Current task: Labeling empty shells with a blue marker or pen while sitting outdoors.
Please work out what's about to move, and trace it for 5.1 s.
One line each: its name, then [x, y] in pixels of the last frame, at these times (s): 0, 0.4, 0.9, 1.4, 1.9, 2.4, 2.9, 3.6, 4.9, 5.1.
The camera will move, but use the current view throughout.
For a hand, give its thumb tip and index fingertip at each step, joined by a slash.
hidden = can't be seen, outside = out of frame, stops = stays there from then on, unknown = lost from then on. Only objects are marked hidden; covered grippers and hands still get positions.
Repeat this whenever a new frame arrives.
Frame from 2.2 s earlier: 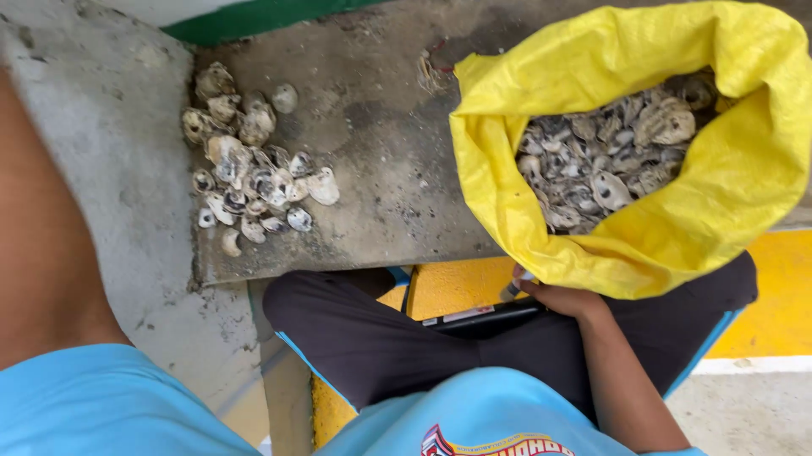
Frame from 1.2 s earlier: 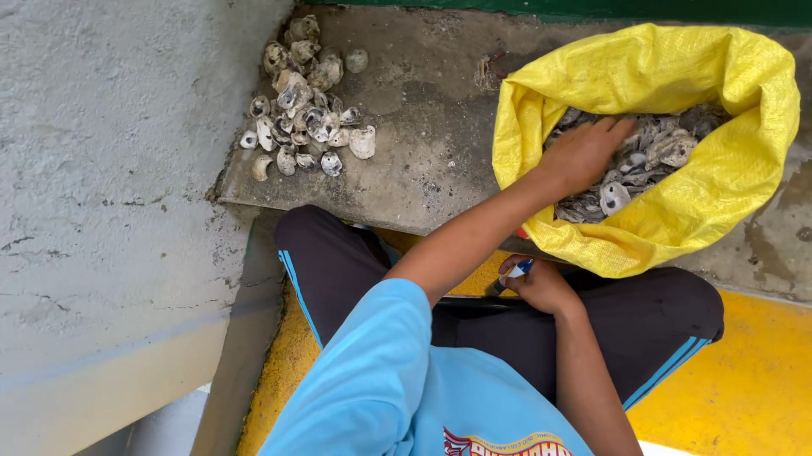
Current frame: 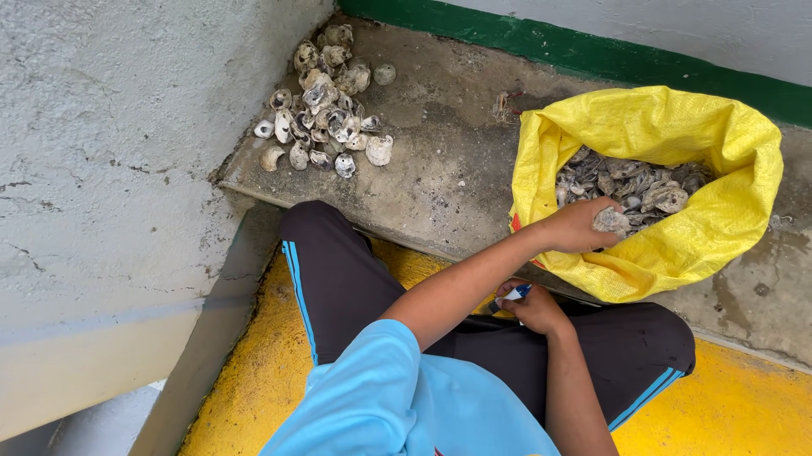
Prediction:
small brush with white and blue handle: [510, 296] [506, 293] [523, 281] [492, 258] [499, 269] [490, 269] [487, 269] [505, 281] [509, 273] [515, 265]
whitish oyster shell: [612, 222] [573, 212] [451, 247] [461, 253] [467, 240] [468, 236] [465, 234] [468, 239] stops
grey oyster shell: hidden [555, 221] [438, 252] [447, 254] [436, 254] [449, 267] [453, 264] [454, 265] stops
left hand: [617, 243]/[621, 212] [558, 203]/[580, 192] [437, 233]/[453, 235] [447, 235]/[463, 237] [439, 222]/[445, 236] [456, 243]/[473, 231] [453, 234]/[474, 232] [455, 235]/[475, 233] [460, 237]/[480, 240] [460, 239]/[481, 237]
right hand: [497, 303]/[501, 297] [496, 300]/[500, 293] [512, 276]/[507, 270] [466, 260]/[472, 257] [473, 257]/[478, 251] [464, 259]/[466, 249] [460, 263]/[460, 249] [479, 257]/[476, 252] [478, 260]/[476, 251] [482, 255]/[481, 246]

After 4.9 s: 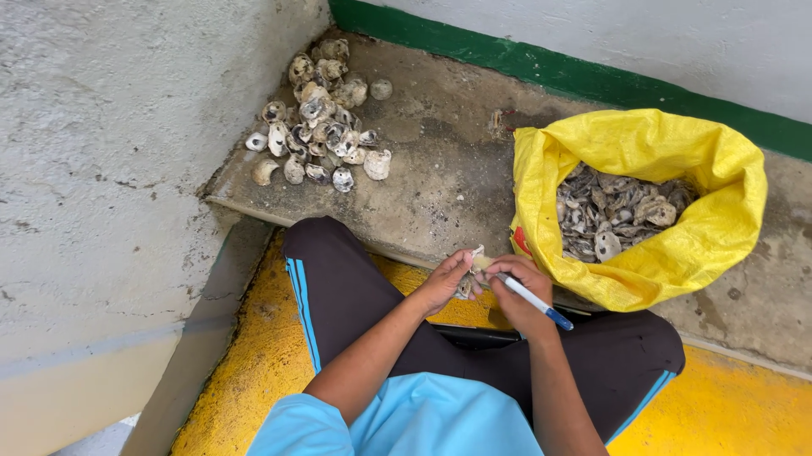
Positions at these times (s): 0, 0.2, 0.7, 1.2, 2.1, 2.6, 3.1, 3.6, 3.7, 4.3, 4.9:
small brush with white and blue handle: [524, 293] [528, 285] [534, 289] [519, 292] [521, 292] [524, 288] [515, 285] [530, 283] [516, 284] [516, 275] [528, 270]
right hand: [491, 279]/[490, 271] [495, 274]/[494, 266] [496, 270]/[498, 261] [487, 275]/[488, 264] [489, 270]/[492, 263] [487, 270]/[489, 263] [484, 272]/[487, 263] [491, 262]/[494, 256] [485, 268]/[486, 261] [480, 264]/[481, 260] [486, 260]/[488, 256]

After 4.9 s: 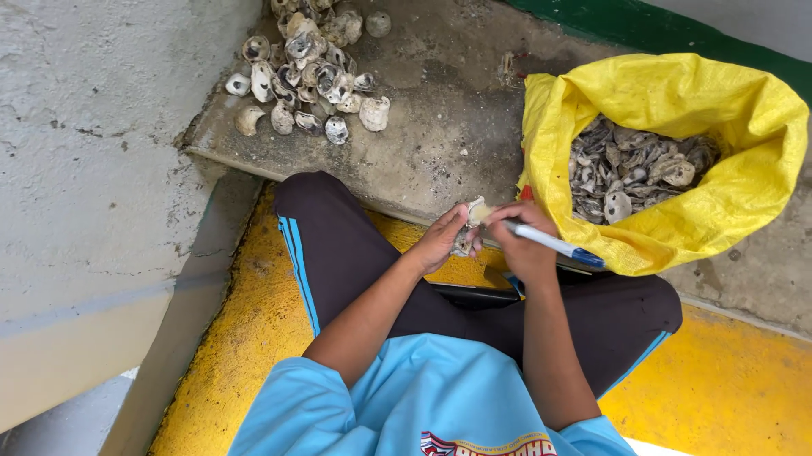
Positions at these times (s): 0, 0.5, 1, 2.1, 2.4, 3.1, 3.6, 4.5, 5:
left hand: [463, 210]/[482, 216] [464, 209]/[484, 210] [467, 210]/[487, 212] [467, 212]/[485, 207] [463, 211]/[484, 207] [477, 219]/[488, 209] stops

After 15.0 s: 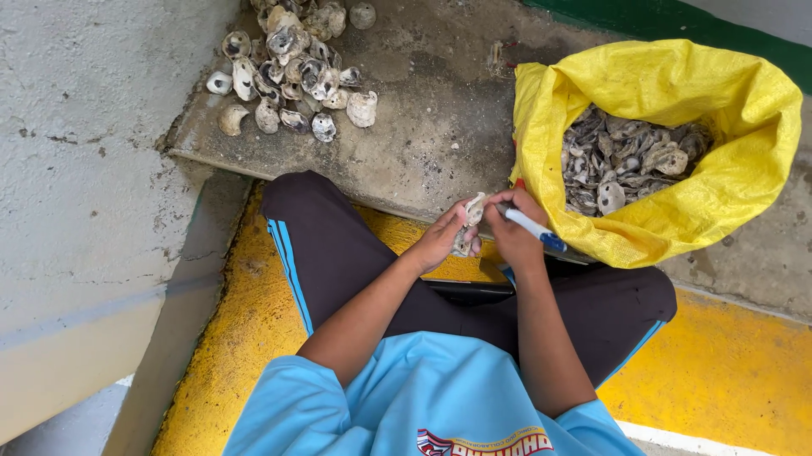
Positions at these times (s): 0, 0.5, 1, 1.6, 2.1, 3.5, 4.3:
small brush with white and blue handle: [523, 220] [522, 227] [522, 237] [525, 228] [533, 220] [523, 226] [524, 227]
left hand: [460, 207]/[483, 203] [457, 205]/[482, 202] [455, 202]/[479, 210] [459, 206]/[484, 208] [456, 202]/[481, 219] [468, 221]/[478, 199] [458, 214]/[472, 201]
right hand: [486, 206]/[489, 204] [477, 210]/[481, 206] [477, 220]/[484, 215] [476, 218]/[482, 215] [486, 209]/[494, 205] [479, 218]/[484, 216] [477, 224]/[479, 218]

